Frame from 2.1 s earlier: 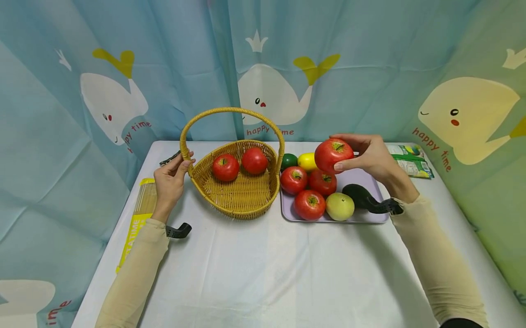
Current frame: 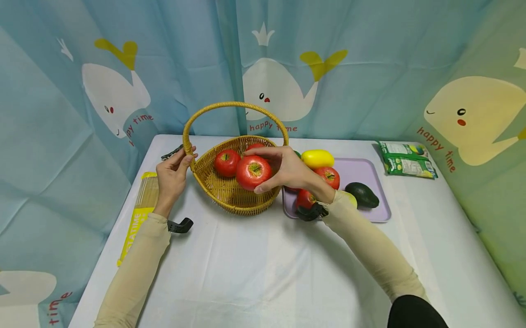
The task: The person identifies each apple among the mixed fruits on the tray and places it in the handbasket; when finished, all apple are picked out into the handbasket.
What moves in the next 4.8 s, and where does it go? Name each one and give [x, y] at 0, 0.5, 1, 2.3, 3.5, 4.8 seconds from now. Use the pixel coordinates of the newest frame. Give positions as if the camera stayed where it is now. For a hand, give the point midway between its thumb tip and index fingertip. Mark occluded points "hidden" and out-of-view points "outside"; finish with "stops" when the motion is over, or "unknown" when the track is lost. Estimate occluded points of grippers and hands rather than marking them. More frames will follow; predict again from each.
red apple: [253, 172] [241, 172] [236, 174] [229, 188] stops
right hand: [260, 171] [248, 170] [241, 174] [235, 188] [245, 187] [315, 199]

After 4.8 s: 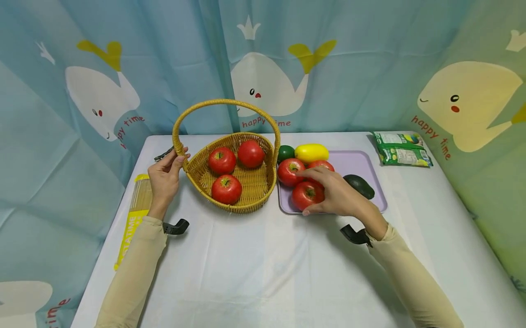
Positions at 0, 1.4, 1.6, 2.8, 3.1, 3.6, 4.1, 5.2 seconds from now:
red apple: [307, 195] [305, 197] [305, 198] [295, 176] [284, 172] [264, 170] [252, 166] [244, 171]
right hand: [309, 195] [312, 200] [312, 200] [298, 177] [288, 171] [268, 170] [257, 168] [251, 172]

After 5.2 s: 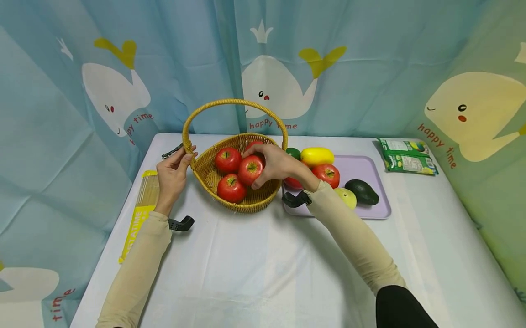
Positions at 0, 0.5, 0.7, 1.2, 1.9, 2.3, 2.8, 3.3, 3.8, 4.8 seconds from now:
red apple: [251, 170] [255, 174] [256, 175] [258, 181] [259, 184] stops
right hand: [258, 172] [261, 175] [262, 177] [263, 182] [263, 184] [261, 184] [277, 180] [313, 161] [330, 161] [333, 170]

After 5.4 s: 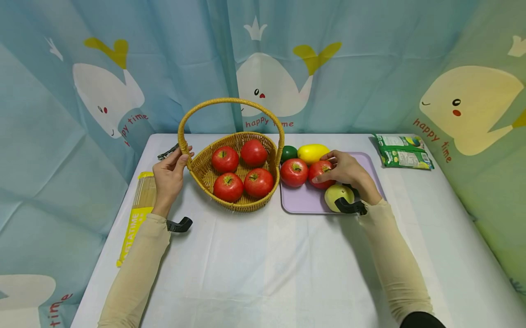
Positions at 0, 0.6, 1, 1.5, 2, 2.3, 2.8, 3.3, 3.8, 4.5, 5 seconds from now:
red apple: [322, 174] [325, 165] [325, 156] [315, 156] [301, 159] [285, 167] [253, 170] [232, 165] [220, 161] [208, 165] [206, 166]
right hand: [328, 170] [332, 159] [331, 151] [319, 152] [306, 155] [291, 163] [258, 167] [238, 163] [224, 159] [212, 162] [211, 162]

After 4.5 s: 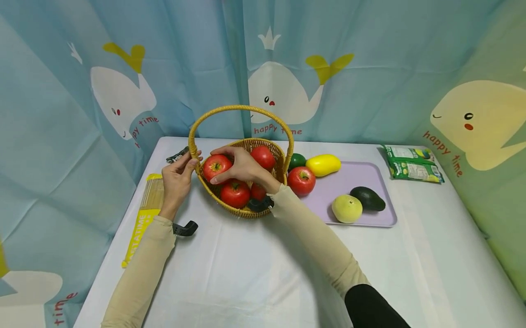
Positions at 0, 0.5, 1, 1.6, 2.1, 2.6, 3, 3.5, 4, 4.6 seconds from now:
right hand: [221, 167] [220, 167] [219, 166] [219, 171] [232, 167] [255, 168] [285, 173] [309, 164] [312, 172] [311, 179]

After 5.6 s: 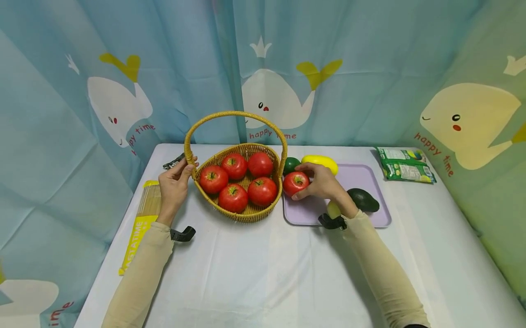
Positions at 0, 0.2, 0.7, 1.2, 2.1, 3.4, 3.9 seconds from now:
red apple: [296, 184] [297, 181] [300, 172] [303, 168] [279, 173] [245, 177] [243, 173]
right hand: [305, 184] [306, 181] [307, 170] [308, 165] [287, 170] [253, 175] [250, 170]

